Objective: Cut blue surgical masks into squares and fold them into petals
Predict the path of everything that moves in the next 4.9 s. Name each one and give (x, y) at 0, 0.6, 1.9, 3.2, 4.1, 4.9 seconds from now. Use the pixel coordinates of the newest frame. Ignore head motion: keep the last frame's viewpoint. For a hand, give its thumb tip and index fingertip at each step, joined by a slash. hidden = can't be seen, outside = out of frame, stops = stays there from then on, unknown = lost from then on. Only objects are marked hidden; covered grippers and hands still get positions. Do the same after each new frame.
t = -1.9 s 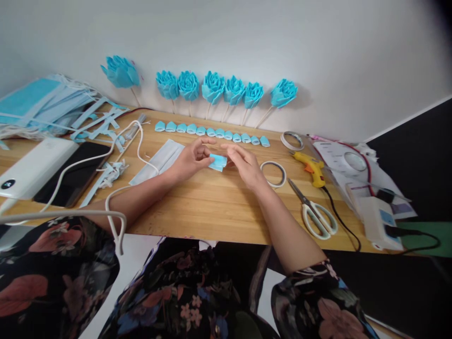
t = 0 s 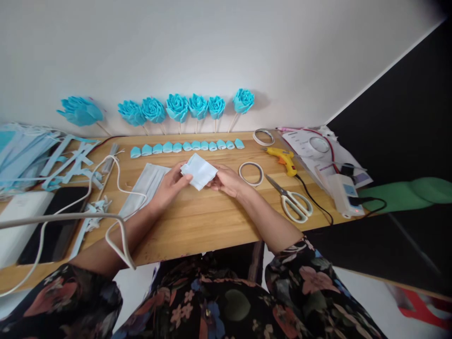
left hand: (194, 175)/(192, 166) (197, 176)/(193, 164) (181, 162)/(188, 166) (185, 165)/(194, 167) stops
right hand: (202, 169)/(201, 173) (201, 172)/(201, 170) (204, 171)/(204, 173) (206, 163)/(206, 167) stops

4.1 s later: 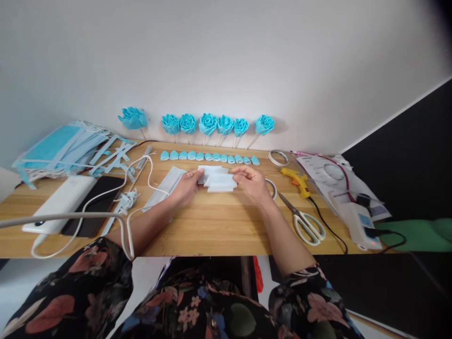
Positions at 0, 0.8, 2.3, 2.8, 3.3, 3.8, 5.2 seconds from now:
left hand: (207, 168)/(211, 173) (211, 170)/(216, 173) (216, 180)/(214, 175) (202, 166)/(212, 158) (217, 184)/(215, 179) (216, 179)/(210, 180) (210, 179)/(210, 180)
right hand: (231, 175)/(232, 173) (228, 172)/(228, 174) (224, 177)/(225, 175) (223, 182)/(216, 174) (222, 185)/(216, 173) (222, 182)/(219, 167) (224, 179)/(223, 179)

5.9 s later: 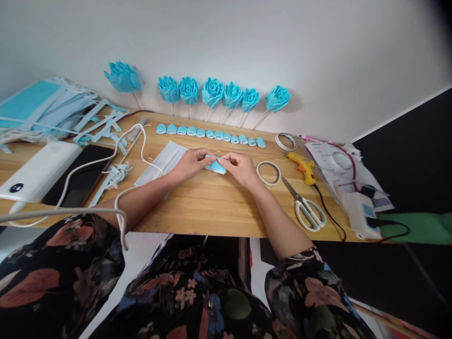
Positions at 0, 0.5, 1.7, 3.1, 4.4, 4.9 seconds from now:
stack of blue mask squares: (216, 166) (217, 166) (217, 154) (219, 156) (218, 159) (216, 159)
right hand: (218, 160)/(220, 166) (220, 157)/(220, 161) (222, 155)/(218, 151) (223, 157)/(224, 155) (224, 157)/(223, 155) (221, 157)/(219, 160)

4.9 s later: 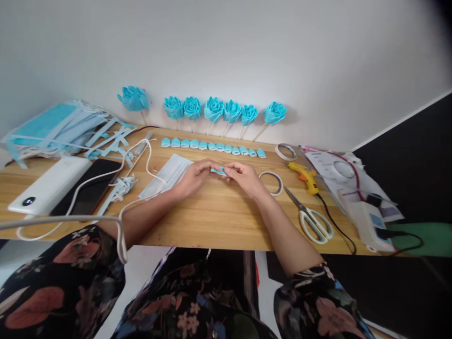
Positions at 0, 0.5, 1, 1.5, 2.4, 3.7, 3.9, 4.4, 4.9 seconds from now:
left hand: (215, 168)/(221, 172) (219, 172)/(216, 177) (220, 169)/(213, 178) (217, 162)/(220, 160) (223, 170)/(223, 165) (213, 159)/(216, 160) (215, 164)/(218, 160) (219, 166)/(213, 166) (220, 169)/(216, 167)
right hand: (223, 169)/(222, 172) (221, 173)/(220, 173) (227, 166)/(226, 168) (227, 164)/(224, 164) (224, 168)/(222, 167) (228, 164)/(231, 173) (228, 165)/(232, 172) (235, 158)/(225, 171) (222, 172)/(222, 169)

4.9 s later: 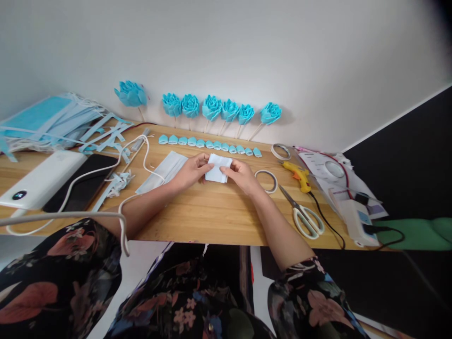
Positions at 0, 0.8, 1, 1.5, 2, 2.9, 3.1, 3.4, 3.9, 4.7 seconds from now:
left hand: (217, 165)/(213, 164) (214, 166)/(215, 167) (215, 162)/(216, 163) (218, 164)/(213, 164) (213, 166)/(216, 168) (213, 159)/(206, 170) (214, 159)/(214, 157) (217, 165)/(216, 164) (212, 154)/(213, 169) (216, 165)/(212, 169)
right hand: (218, 169)/(219, 166) (221, 166)/(222, 168) (219, 168)/(221, 170) (223, 166)/(224, 163) (223, 165)/(218, 167) (226, 163)/(225, 166) (230, 159)/(231, 167) (228, 159)/(228, 169) (226, 162)/(225, 162) (224, 160)/(217, 165)

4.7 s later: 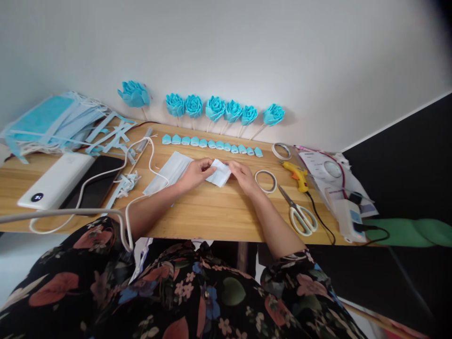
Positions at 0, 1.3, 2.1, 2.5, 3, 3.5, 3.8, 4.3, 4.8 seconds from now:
stack of blue mask squares: (219, 173) (226, 180) (231, 182) stops
long trimmed mask piece: (168, 172) (168, 172) (171, 181) (226, 182) (243, 206) (212, 194) (218, 193) (228, 221) (233, 226)
left hand: (219, 168)/(215, 171) (216, 167)/(218, 162) (179, 159)/(184, 151) (149, 169)/(157, 166) (129, 182)/(130, 186) (213, 189)/(224, 173) (227, 185)/(228, 182) (156, 141)/(153, 146) (143, 146)/(142, 142)
right hand: (227, 164)/(220, 167) (234, 175)/(233, 176) (190, 164)/(192, 165) (253, 178)/(259, 176) (270, 202)/(273, 202) (236, 174)/(238, 173) (235, 168)/(232, 156) (246, 197)/(244, 196) (253, 208)/(250, 207)

